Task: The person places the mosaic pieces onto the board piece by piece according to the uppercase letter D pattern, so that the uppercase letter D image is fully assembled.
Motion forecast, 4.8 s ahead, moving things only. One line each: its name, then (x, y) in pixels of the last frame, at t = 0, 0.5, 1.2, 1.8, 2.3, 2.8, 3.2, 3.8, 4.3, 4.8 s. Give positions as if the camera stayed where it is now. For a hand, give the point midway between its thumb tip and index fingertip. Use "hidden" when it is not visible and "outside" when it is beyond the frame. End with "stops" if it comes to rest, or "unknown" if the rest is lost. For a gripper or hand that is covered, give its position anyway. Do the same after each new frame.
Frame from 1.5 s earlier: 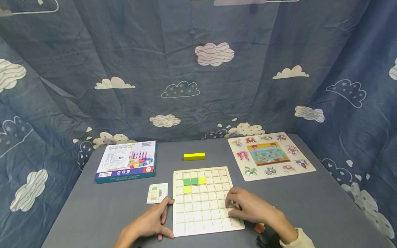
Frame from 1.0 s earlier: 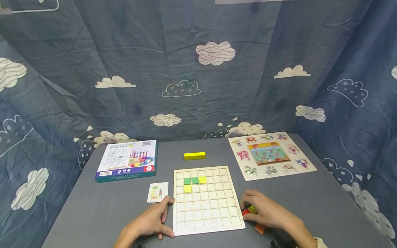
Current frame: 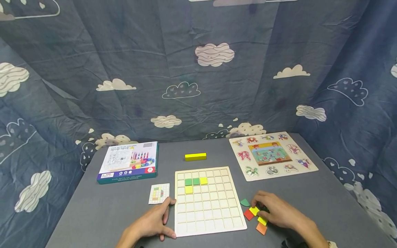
yellow square tile: (254, 211) (254, 210) (252, 206) (240, 203) (230, 201) (210, 194) (194, 194) (188, 197) stops
right hand: (258, 211) (257, 211) (256, 209) (244, 205) (234, 202) (214, 194) (199, 195) (195, 199) (197, 200) (198, 200)

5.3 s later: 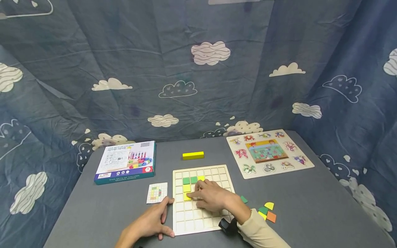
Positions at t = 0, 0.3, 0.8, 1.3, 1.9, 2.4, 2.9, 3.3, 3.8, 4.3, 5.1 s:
yellow square tile: (262, 216) (262, 216) (262, 216) (262, 216) (262, 216) (261, 217) (258, 213) (256, 208) (248, 199) (233, 198) (200, 198)
right hand: (197, 198) (200, 197) (219, 197) (244, 204) (259, 214) (264, 216) (263, 213) (261, 208) (251, 200) (238, 199) (206, 199)

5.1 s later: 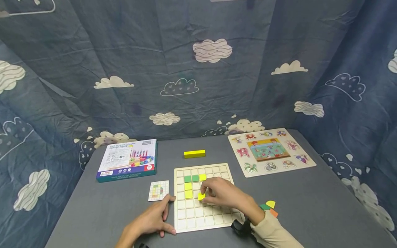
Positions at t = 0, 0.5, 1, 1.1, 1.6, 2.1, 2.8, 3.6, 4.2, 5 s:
yellow square tile: (202, 196) (190, 202) (189, 203) (189, 202) (188, 202) (188, 203) (189, 199) stops
right hand: (208, 197) (196, 202) (197, 201) (197, 201) (197, 203) (197, 203) (199, 200) (220, 204) (249, 217) (260, 225)

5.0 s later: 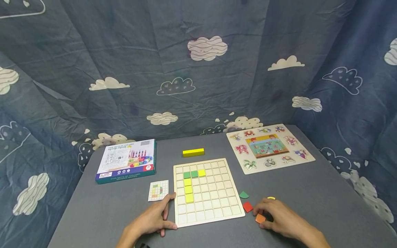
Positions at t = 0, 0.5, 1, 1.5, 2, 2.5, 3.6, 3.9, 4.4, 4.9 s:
orange square tile: (260, 218) (259, 218) (251, 211) (238, 206) (225, 202) (211, 200) (188, 207) stops
right hand: (260, 221) (260, 221) (252, 214) (239, 207) (227, 202) (214, 200) (195, 208) (196, 208) stops

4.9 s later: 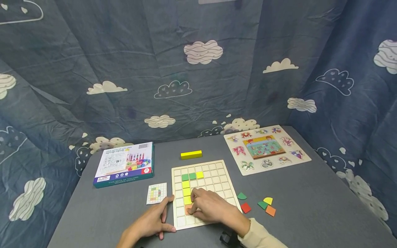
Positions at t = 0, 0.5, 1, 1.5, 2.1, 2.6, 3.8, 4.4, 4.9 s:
right hand: (196, 213) (197, 212) (197, 211) (195, 208) (194, 206) (194, 206) (242, 204) (265, 207) (272, 210)

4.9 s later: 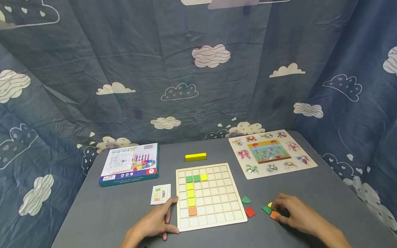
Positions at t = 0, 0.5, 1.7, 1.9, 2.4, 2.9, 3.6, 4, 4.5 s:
orange square tile: (275, 216) (275, 215) (270, 211) (263, 208) (247, 202) (228, 198) (204, 206) (201, 206) (201, 208)
right hand: (277, 215) (278, 217) (273, 212) (267, 209) (250, 203) (232, 197) (209, 205) (204, 205) (206, 207)

